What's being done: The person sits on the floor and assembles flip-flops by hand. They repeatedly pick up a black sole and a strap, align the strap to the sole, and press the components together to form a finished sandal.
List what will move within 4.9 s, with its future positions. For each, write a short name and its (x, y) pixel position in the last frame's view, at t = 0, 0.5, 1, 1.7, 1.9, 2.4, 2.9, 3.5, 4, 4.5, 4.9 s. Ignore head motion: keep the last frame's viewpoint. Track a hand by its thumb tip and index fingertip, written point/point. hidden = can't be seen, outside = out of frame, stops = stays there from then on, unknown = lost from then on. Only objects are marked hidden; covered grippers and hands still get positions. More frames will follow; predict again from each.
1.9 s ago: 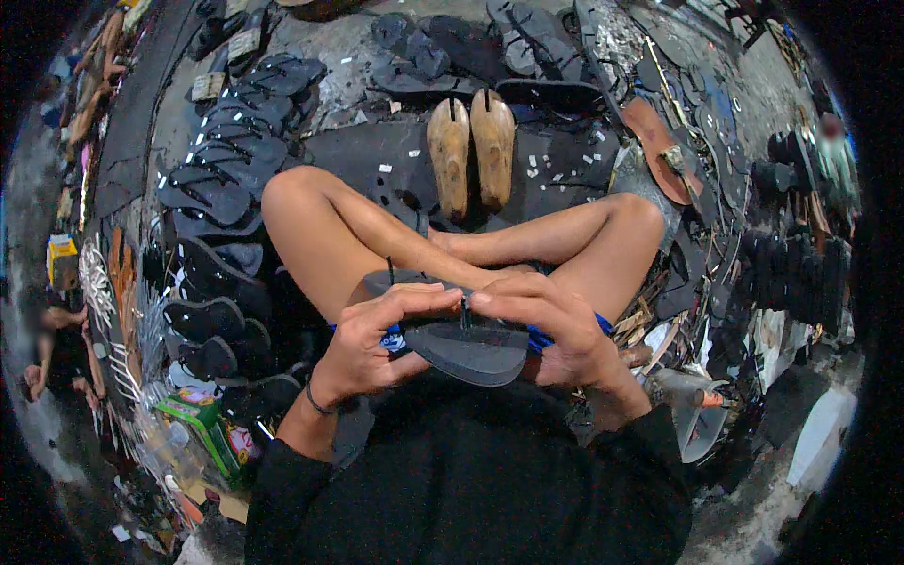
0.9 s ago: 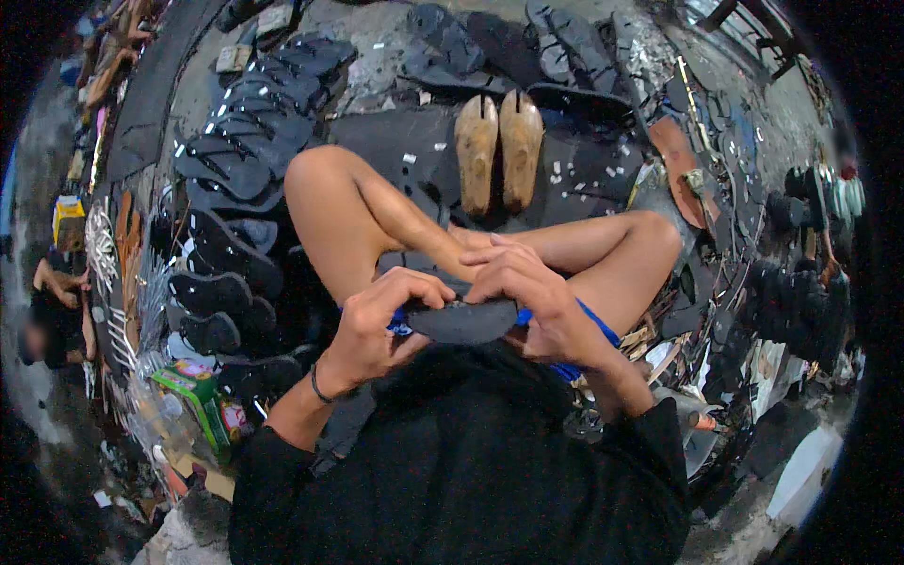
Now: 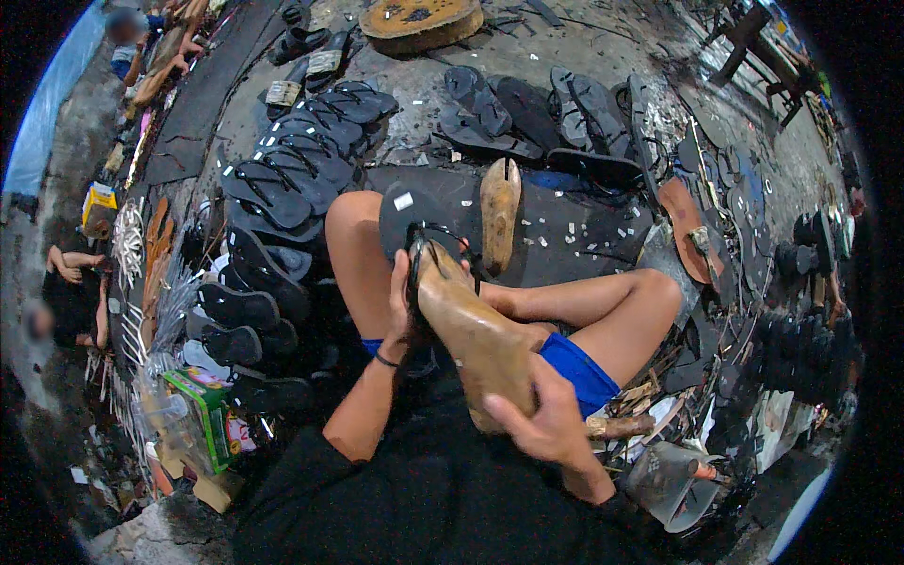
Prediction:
black flip-flop: (418, 240) (407, 278) (457, 277) (467, 312) (476, 335) (465, 328) (471, 313) (448, 295) (526, 357) (555, 347) (507, 302)
wooden shoe last: (477, 339) (431, 295) (458, 287) (444, 335) (456, 357) (449, 346) (449, 333) (482, 301) (550, 376) (566, 384) (523, 331)
left hand: (392, 247)/(457, 241) (382, 282)/(434, 268) (452, 296)/(441, 257) (401, 382)/(437, 298) (394, 442)/(441, 323) (397, 429)/(426, 320) (398, 417)/(420, 315) (507, 382)/(426, 264) (496, 378)/(512, 383) (488, 380)/(509, 386) (460, 360)/(456, 304)
right hand: (492, 399)/(512, 343) (443, 346)/(473, 301) (494, 291)/(507, 260) (496, 374)/(480, 342) (513, 378)/(480, 361) (503, 370)/(479, 357) (476, 365)/(460, 355) (498, 417)/(485, 300) (529, 428)/(514, 331) (527, 427)/(513, 336) (475, 355)/(509, 302)

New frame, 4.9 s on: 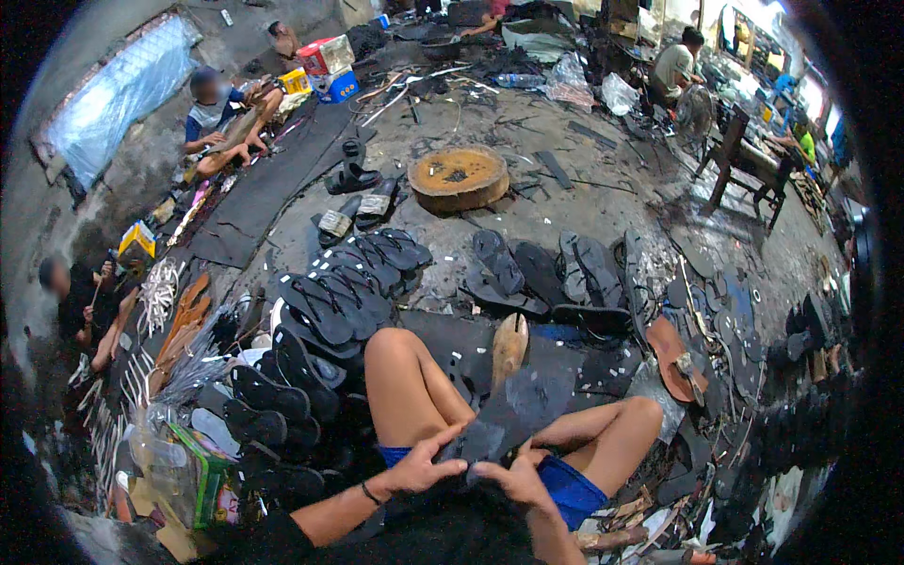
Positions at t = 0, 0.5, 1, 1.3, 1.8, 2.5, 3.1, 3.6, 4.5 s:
black flip-flop: (508, 421) (499, 436) (473, 373) (430, 336) (490, 404) (577, 293) (571, 265) stops
black flip-flop: hidden hidden hidden hidden hidden hidden (496, 436) (464, 484) (437, 418)
wooden shoe last: (520, 449) (517, 460) (504, 388) (529, 412) (533, 382) (536, 347) stops
left hand: (466, 468)/(466, 426) (457, 472)/(460, 451) (453, 345)/(505, 344) (386, 288)/(456, 285) (485, 361)/(519, 375) (381, 390)/(364, 359) (486, 451)/(492, 424) (454, 496)/(469, 463) (433, 437)/(444, 415)
right hand: (478, 467)/(510, 428) (460, 482)/(492, 448) (498, 440)/(531, 401) (539, 450)/(550, 418) (497, 349)/(497, 333) (600, 318)/(599, 310) (523, 455)/(524, 428) (490, 499)/(487, 467) (493, 373)/(515, 349)

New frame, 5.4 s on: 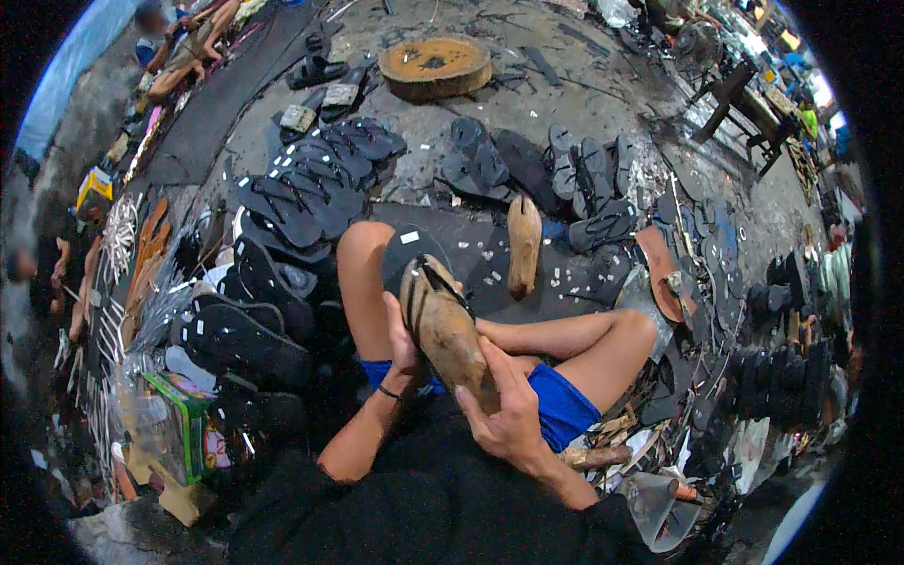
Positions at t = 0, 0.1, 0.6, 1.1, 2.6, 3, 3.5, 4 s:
black flip-flop: (418, 280) (413, 291) (414, 293) (413, 285) (472, 338) (461, 334) (437, 283) (504, 358)
wooden shoe last: (449, 333) (443, 345) (440, 336) (421, 290) (441, 356) (424, 351) (453, 301) (532, 382)
left hand: (385, 288)/(446, 275) (371, 303)/(434, 285) (379, 310)/(434, 290) (397, 299)/(419, 284) (416, 378)/(431, 341) (451, 375)/(431, 312) (500, 384)/(417, 262) (477, 367)/(477, 377)
right hand: (465, 391)/(488, 341) (463, 403)/(480, 353) (457, 390)/(475, 341) (432, 338)/(455, 299) (481, 389)/(454, 379) (460, 389)/(440, 378) (456, 422)/(484, 332) (566, 417)/(538, 356)

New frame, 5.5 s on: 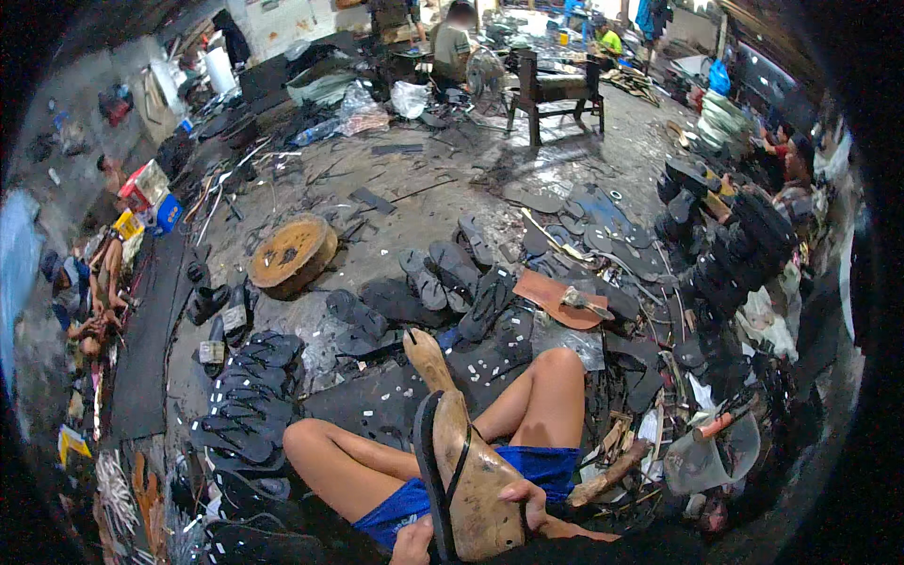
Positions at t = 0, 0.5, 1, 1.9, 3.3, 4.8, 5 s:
black flip-flop: (431, 473) (415, 451) (459, 461) (308, 405) (459, 272) stops
wooden shoe last: (473, 483) (445, 451) (485, 471) (423, 416) (403, 381) stops
left hand: (427, 520)/(446, 512) (402, 505)/(404, 486) (439, 514)/(428, 487) (253, 407)/(286, 375) (416, 452)/(394, 430) (443, 540)/(436, 508) (438, 537)/(431, 516)
right hand: (517, 500)/(471, 465) (465, 503)/(437, 452) (442, 510)/(447, 471) (442, 428)/(439, 402) (473, 327)/(512, 329) (480, 521)/(454, 509) (476, 529)/(452, 509)

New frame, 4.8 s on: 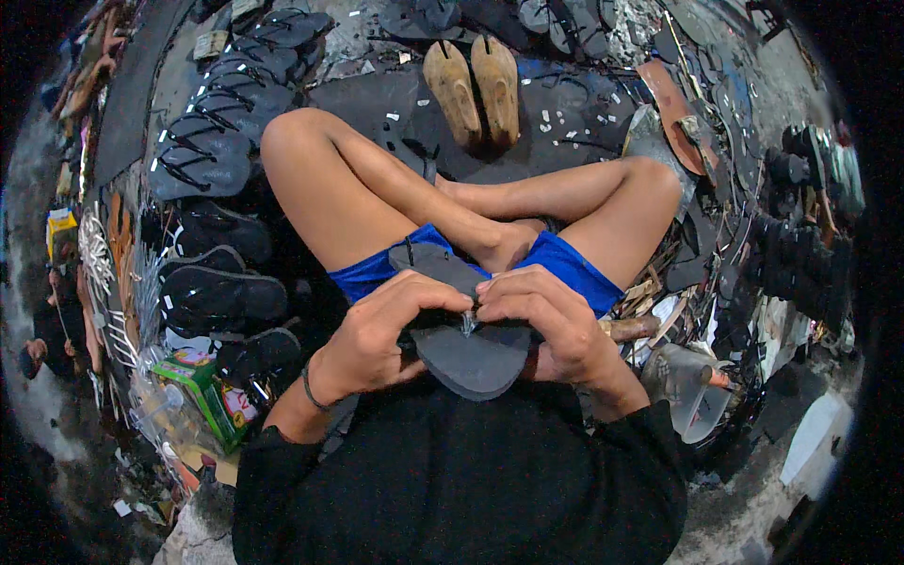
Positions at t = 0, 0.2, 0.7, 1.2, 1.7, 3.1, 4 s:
black flip-flop: (460, 332) (458, 315) (422, 200) (371, 157) (369, 190) (450, 242) (430, 227)
wooden shoe last: (496, 89) (496, 89) (497, 74) (491, 197) (385, 198) (426, 273) (404, 262)
left hand: (449, 346)/(466, 301) (441, 334)/(447, 303) (436, 229)/(442, 200) (357, 132)/(399, 124) (333, 195)/(399, 166) (364, 390)/(415, 231) (370, 355)/(402, 222)
right hand: (510, 338)/(490, 310) (495, 342)/(480, 304) (487, 107)/(517, 88) (546, 248)/(524, 215) (403, 258)/(425, 200) (503, 280)/(463, 284) (475, 277)/(456, 275)

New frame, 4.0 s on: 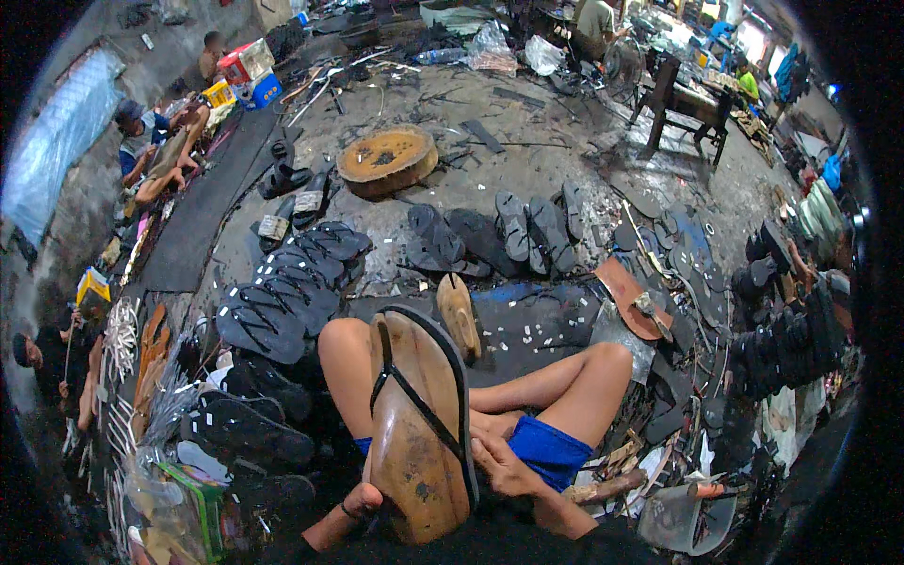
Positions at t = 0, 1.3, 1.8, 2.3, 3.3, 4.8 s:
black flip-flop: (435, 410) (470, 361) (493, 427) (531, 410) (469, 377) (462, 279)
wooden shoe last: (417, 431) (492, 386) (528, 436) (553, 442) (490, 409) (511, 300)
left hand: (392, 472)/(417, 409) (479, 429)/(451, 379) (465, 466)/(478, 479) (462, 469)/(485, 450) (431, 443)/(433, 400) (441, 310)/(414, 284)
right hand: (464, 443)/(451, 444) (501, 455)/(466, 409) (562, 474)/(517, 442) (559, 469)/(527, 421) (484, 446)/(513, 381) (503, 348)/(516, 325)

